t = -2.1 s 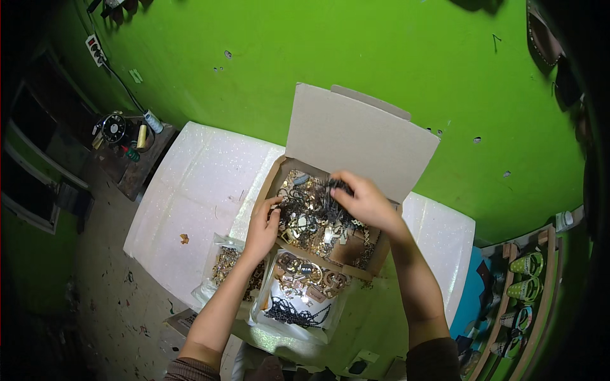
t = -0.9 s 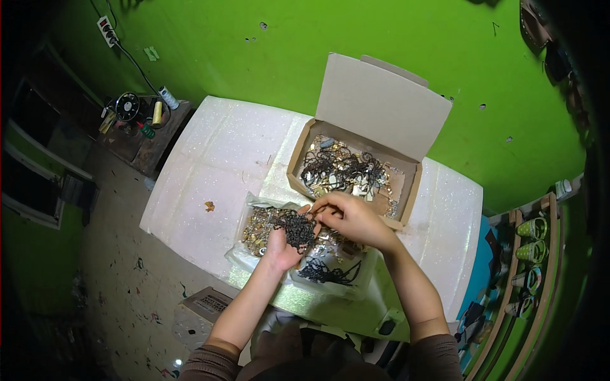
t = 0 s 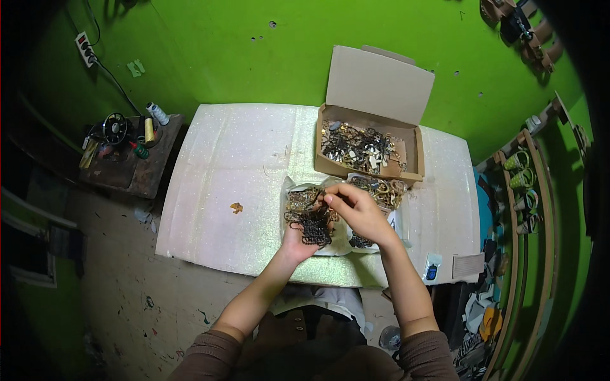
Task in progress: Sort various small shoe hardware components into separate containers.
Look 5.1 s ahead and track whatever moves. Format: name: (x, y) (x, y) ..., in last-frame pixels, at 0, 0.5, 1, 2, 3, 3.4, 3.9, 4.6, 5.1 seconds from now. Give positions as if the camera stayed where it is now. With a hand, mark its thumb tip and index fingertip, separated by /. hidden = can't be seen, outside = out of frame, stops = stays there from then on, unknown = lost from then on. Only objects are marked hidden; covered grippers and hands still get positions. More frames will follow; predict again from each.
bunch of black beaded strands: (313, 227) (326, 227) (322, 221) (320, 228) (321, 232) (321, 231) (323, 230) (321, 231) (327, 229)
left hand: (308, 207)/(320, 205) (319, 207)/(330, 205) (309, 209)/(316, 201) (308, 217)/(312, 207) (309, 220)/(312, 211) (309, 219)/(314, 210) (311, 219)/(316, 209) (309, 220)/(313, 210) (314, 216)/(319, 209)
right hand: (327, 200)/(326, 199) (356, 158)/(348, 158) (409, 166)/(399, 167) (384, 229)/(378, 224) (377, 224)/(371, 223) (392, 214)/(387, 209) (372, 228)/(367, 224) (373, 230)/(368, 227) (383, 235)/(376, 235)

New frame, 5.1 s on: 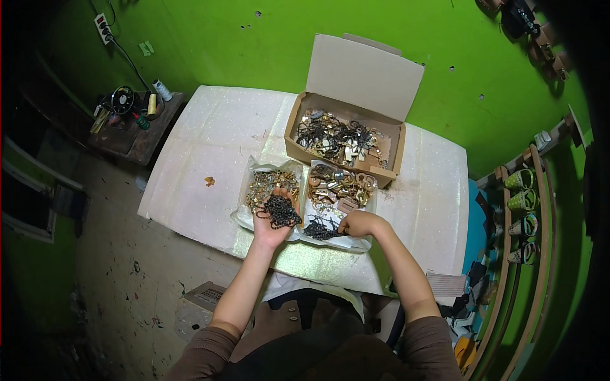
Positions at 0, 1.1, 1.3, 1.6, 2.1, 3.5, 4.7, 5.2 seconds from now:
bunch of black beaded strands: (281, 211) (273, 206) (273, 205) (274, 205) (278, 201) (281, 200) (276, 198) (272, 201)
right hand: (348, 230)/(340, 229) (268, 194)/(266, 185) (264, 194)/(260, 187) (271, 192)/(269, 186) (289, 172)/(290, 165) (267, 141)/(264, 134) (343, 223)/(343, 219) (335, 231)/(327, 226)

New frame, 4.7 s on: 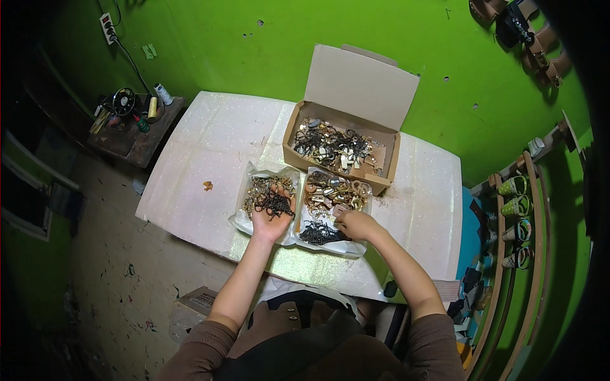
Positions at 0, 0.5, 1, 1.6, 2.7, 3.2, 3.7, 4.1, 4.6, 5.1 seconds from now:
left hand: (266, 193)/(271, 188) (263, 195)/(268, 189) (276, 199)/(284, 191) (270, 195)/(280, 184) (271, 196)/(275, 190) (270, 196)/(275, 189) (274, 198)/(282, 191) (271, 200)/(279, 192) (267, 198)/(275, 191) (266, 199)/(273, 191)
right hand: (339, 230)/(338, 226) (330, 237)/(323, 232) (288, 206)/(282, 198) (266, 187)/(263, 177) (341, 238)/(339, 234) (321, 232)/(321, 226) (292, 209)/(292, 196) (279, 203)/(280, 195) (270, 199)/(265, 191) (288, 187)/(280, 178)

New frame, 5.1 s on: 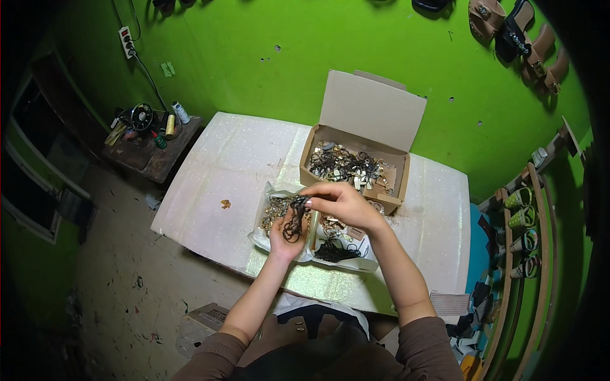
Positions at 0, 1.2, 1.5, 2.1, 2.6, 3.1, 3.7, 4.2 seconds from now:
right hand: (308, 204)/(301, 196) (362, 230)/(358, 225) (348, 238)/(345, 232) (337, 246)/(335, 235) (352, 223)/(345, 217) (341, 229)/(332, 223) (352, 252)/(346, 252) (344, 252)/(339, 249)

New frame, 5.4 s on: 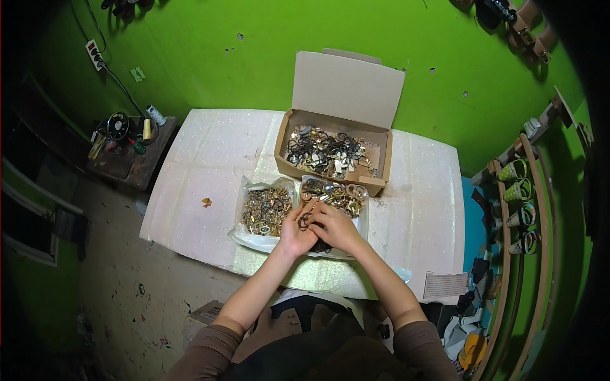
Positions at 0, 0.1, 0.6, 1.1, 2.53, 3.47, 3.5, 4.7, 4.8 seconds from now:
bunch of black beaded strands: (305, 221) (309, 222) (332, 215) (324, 229) (322, 244) (326, 240) stops
left hand: (300, 207)/(314, 198) (303, 207)/(318, 198) (302, 209)/(318, 204) (286, 206)/(302, 201) (318, 253)/(318, 239) (321, 234)/(323, 223) (319, 233)/(322, 223) (331, 155)/(331, 153) (332, 154)/(331, 153)
right hand: (314, 229)/(312, 222) (317, 226)/(315, 218) (340, 215)/(339, 210) (335, 226)/(335, 222) (326, 246)/(326, 244) (331, 234)/(329, 226) (330, 235)/(328, 226) (347, 156)/(358, 147) (344, 157)/(354, 148)

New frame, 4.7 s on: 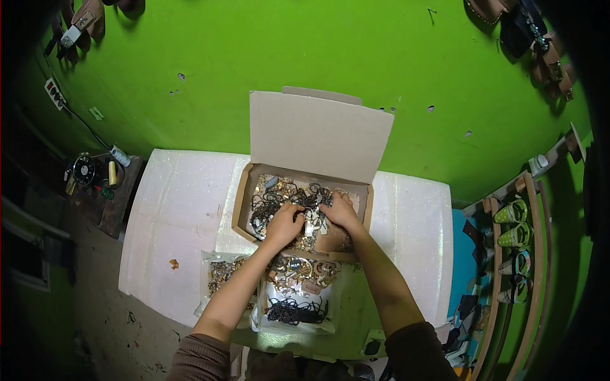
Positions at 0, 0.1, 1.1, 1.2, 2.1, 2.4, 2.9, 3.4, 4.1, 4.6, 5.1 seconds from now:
tangle of black strands with metal pieces: (316, 197) (317, 198) (341, 185) (342, 178) (269, 246) (249, 269) (216, 292) (214, 296) (218, 299) (216, 297) (223, 303)
left hand: (301, 215)/(300, 210) (302, 214)/(301, 209) (283, 209)/(291, 209) (280, 206)/(290, 206) (264, 227)/(276, 211) (245, 248)/(252, 247) (214, 274)/(224, 266) (216, 277)/(223, 268) (221, 276)/(230, 269) (223, 277)/(228, 273) (227, 277)/(233, 270)
right hand: (321, 208)/(334, 194) (317, 209)/(331, 195) (338, 182)/(339, 170) (340, 176)/(341, 163) (270, 238)/(262, 226) (257, 250)/(249, 242) (220, 299)/(225, 280) (216, 299)/(224, 287) (195, 300)/(199, 294) (191, 301)/(193, 293) (205, 306)/(206, 296)

